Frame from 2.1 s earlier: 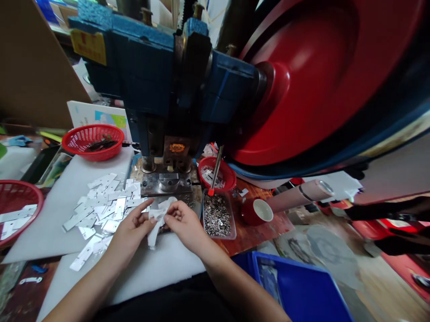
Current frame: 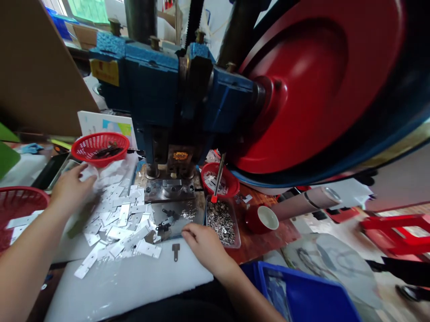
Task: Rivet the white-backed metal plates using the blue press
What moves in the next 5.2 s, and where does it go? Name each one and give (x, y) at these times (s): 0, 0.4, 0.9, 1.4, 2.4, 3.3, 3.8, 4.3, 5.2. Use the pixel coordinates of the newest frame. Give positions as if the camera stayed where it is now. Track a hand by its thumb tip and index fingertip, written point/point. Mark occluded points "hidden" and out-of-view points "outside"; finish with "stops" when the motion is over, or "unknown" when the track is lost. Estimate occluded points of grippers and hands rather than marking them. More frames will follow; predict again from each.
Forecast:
white paper wrapper: (93, 174) (108, 169) stops
dark T-shaped metal tab: (176, 250) (176, 250) (177, 249) (176, 252) (174, 251) (159, 182) (166, 179) (167, 181) (170, 178)
left hand: (100, 172)/(90, 164) (153, 213)/(156, 212) (171, 249)/(178, 246) (168, 251)/(179, 248) (171, 251)/(174, 246) (157, 182)/(157, 181) (162, 176)/(162, 176) (163, 177)/(163, 177) (167, 179)/(168, 175)
right hand: (184, 231)/(179, 233) (191, 223)/(186, 223) (196, 212)/(192, 211) (192, 198)/(189, 195) (182, 185)/(180, 186) (171, 189)/(170, 182) (170, 190)/(171, 183) (169, 191)/(170, 183) (178, 187)/(171, 183)

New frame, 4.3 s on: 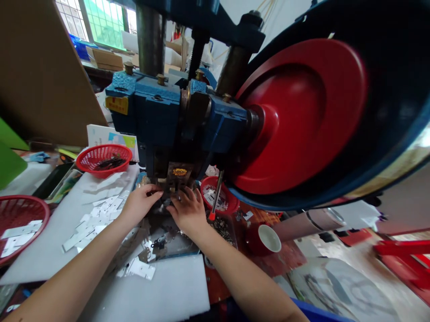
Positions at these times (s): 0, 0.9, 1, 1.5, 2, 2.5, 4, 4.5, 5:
white-backed metal plate: hidden hidden hidden hidden hidden hidden (134, 252) (151, 228) (171, 195)
left hand: (161, 191)/(162, 190) (165, 193)/(167, 188) (165, 192)/(166, 187) (129, 200)/(129, 198) (135, 245)/(134, 240) (140, 248)/(138, 242) (125, 260)/(124, 257) (144, 236)/(148, 222) (168, 193)/(169, 191)
right hand: (167, 206)/(169, 197) (176, 201)/(169, 198) (178, 201)/(170, 197) (215, 215)/(205, 211) (179, 197)/(180, 194) (197, 215)/(195, 210) (143, 247)/(140, 243) (161, 229)/(156, 218) (178, 196)/(176, 192)

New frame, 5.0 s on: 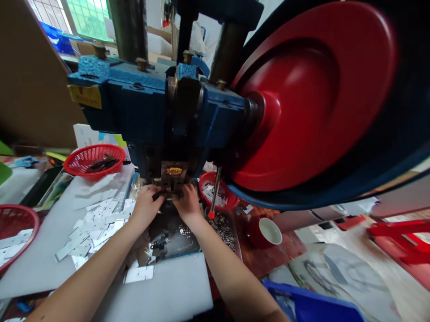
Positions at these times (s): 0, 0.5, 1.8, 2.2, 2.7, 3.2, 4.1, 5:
dark T-shaped metal tab: hidden hidden (163, 229) (159, 201) (164, 194) (168, 193) (167, 193) hidden
left hand: (165, 192)/(166, 190) (166, 191)/(170, 188) (158, 226)/(159, 220) (155, 201)/(154, 198) (159, 192)/(159, 191) (162, 192)/(164, 191) (162, 192)/(165, 189) (118, 219)/(119, 216)
right hand: (176, 194)/(174, 190) (174, 193)/(171, 187) (189, 210)/(186, 212) (170, 194)/(169, 195) (166, 205)/(166, 197) (172, 202)/(169, 195) (169, 203)/(167, 197) (214, 211)/(204, 210)

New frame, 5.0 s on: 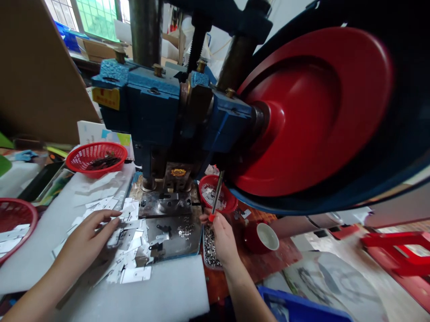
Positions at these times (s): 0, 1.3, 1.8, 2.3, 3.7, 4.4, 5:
white-backed metal plate: hidden hidden hidden hidden (133, 240) (148, 241) (174, 225)
left hand: (117, 218)/(118, 215) (164, 213)/(165, 198) (154, 215)/(152, 200) (121, 233)/(120, 220) (131, 238)/(128, 237) (147, 233)/(147, 237) (151, 261)/(144, 276)
right hand: (214, 214)/(203, 213) (213, 214)/(201, 215) (214, 214)/(203, 216) (217, 211)/(210, 202) (179, 232)/(177, 232) (173, 209)/(167, 201) (184, 221)/(180, 222)

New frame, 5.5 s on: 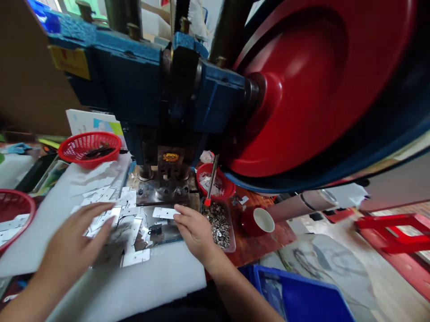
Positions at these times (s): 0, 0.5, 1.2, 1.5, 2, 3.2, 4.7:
white-backed metal plate: (165, 213) (166, 183) stops
dark T-shaped metal tab: hidden hidden hidden (164, 219) (160, 217) (154, 187) (164, 182)
right hand: (177, 222)/(170, 218) (172, 184)/(169, 182) (183, 200)/(178, 200) (189, 206)/(184, 205) (189, 200)/(185, 199) (167, 188)/(164, 186) (164, 191)/(164, 186)

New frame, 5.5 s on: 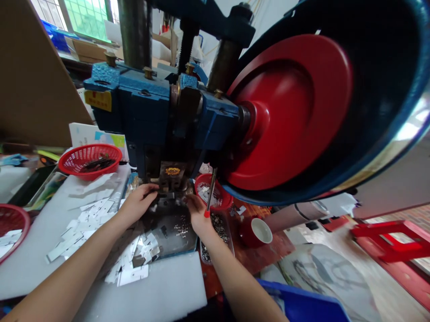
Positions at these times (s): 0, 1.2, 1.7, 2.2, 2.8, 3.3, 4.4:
white-backed metal plate: (171, 195) (182, 190) hidden hidden hidden hidden hidden
white-backed metal plate: hidden hidden (128, 224) (139, 227) (152, 221) (165, 192) (165, 196)
left hand: (156, 192)/(159, 188) (127, 226)/(126, 223) (133, 221)/(124, 230) (134, 222)/(139, 227) (150, 221)/(151, 213) (162, 194)/(165, 189) (163, 231)/(161, 231)
right hand: (189, 199)/(184, 197) (186, 191)/(185, 193) (178, 228)/(175, 229) (168, 200)/(166, 200) (160, 216)/(155, 213) (170, 194)/(169, 187) (185, 212)/(182, 207)

